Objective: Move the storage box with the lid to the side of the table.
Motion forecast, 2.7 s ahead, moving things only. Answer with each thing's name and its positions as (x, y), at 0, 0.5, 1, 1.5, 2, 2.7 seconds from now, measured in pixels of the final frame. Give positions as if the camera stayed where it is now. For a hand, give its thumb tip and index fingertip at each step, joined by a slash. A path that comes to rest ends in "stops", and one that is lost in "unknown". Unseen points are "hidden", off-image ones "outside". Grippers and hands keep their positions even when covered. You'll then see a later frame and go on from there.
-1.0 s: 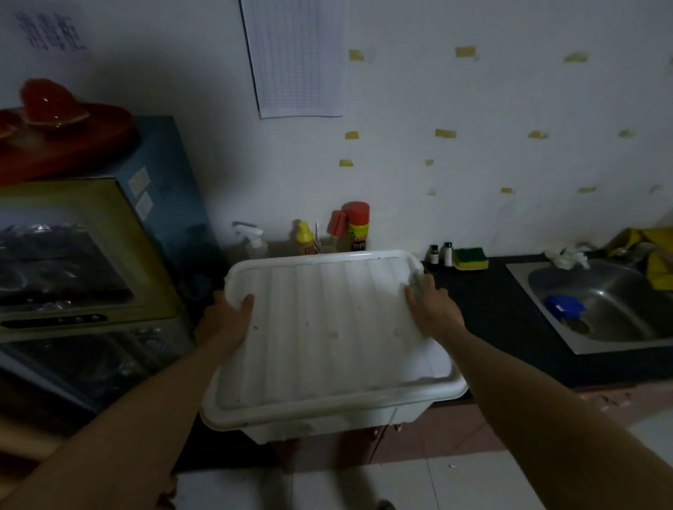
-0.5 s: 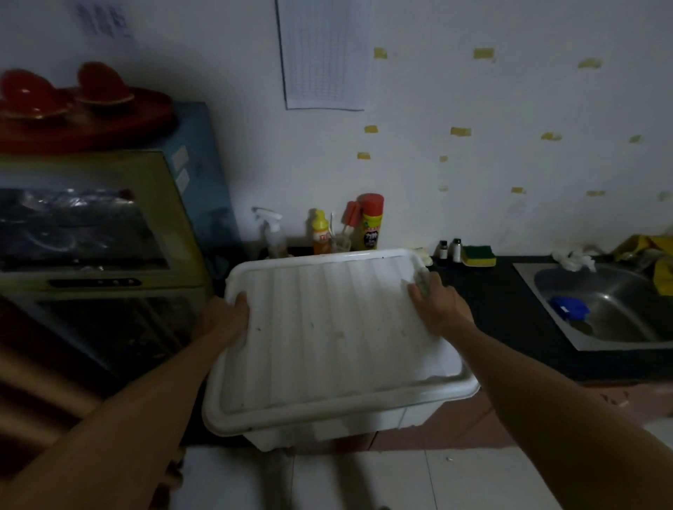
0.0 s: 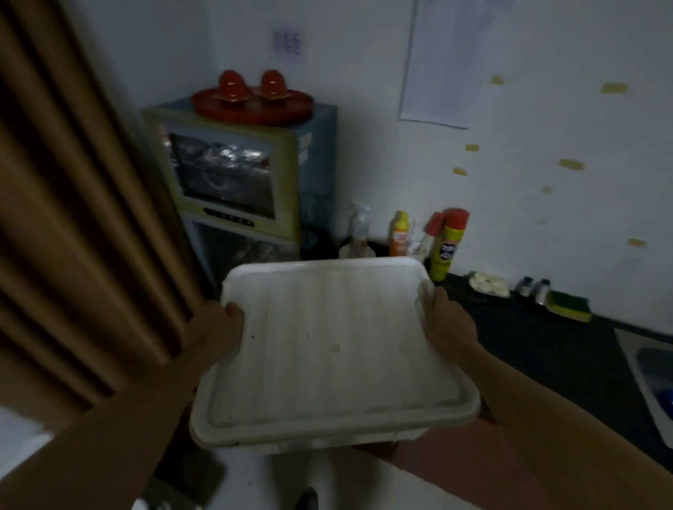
white plastic storage box with lid: (333, 349) (198, 479) outside outside outside outside
left hand: (233, 302)/(221, 315) outside outside unknown
right hand: (430, 296)/(434, 303) (295, 354)/(311, 353) outside outside outside outside

